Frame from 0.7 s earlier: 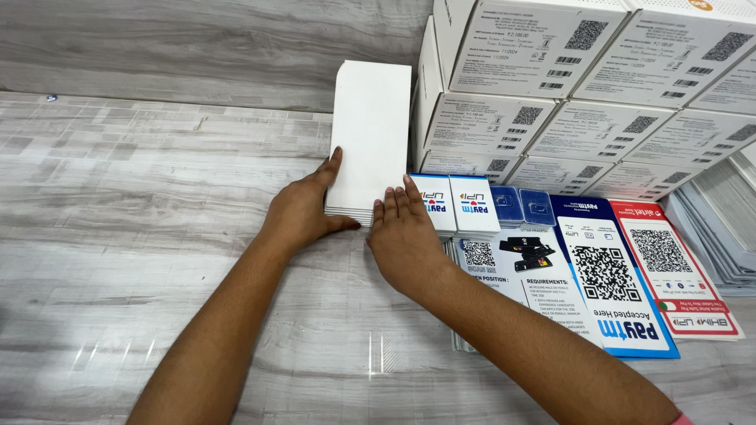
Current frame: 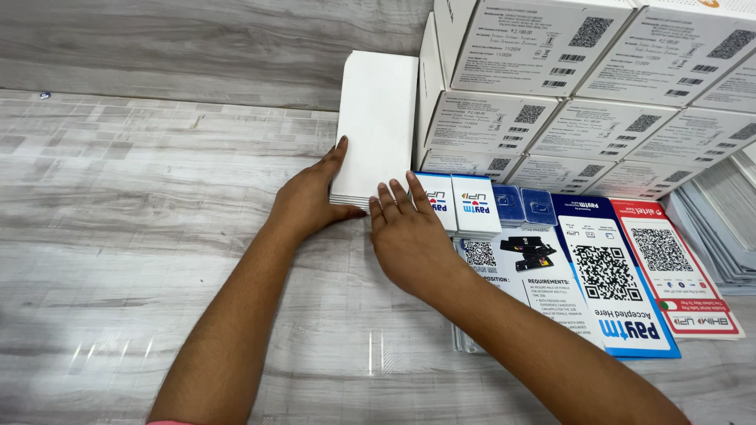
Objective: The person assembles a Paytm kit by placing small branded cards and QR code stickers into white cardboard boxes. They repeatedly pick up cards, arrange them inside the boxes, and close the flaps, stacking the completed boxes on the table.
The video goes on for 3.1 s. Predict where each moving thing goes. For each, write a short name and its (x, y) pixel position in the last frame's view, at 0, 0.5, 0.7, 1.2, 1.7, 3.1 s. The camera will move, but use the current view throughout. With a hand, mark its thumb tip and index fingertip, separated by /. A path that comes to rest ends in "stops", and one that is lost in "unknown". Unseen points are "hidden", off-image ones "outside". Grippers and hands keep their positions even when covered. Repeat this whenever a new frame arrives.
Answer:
left hand: (364, 219)/(341, 138) (368, 212)/(364, 174) (368, 212)/(366, 179) (504, 363)/(496, 299) (485, 371)/(458, 298) (461, 393)/(423, 315)
right hand: (382, 234)/(376, 199) (476, 303)/(471, 262) (489, 333)/(483, 289) (531, 355)/(521, 301) (548, 376)/(550, 310) (562, 401)/(574, 345)

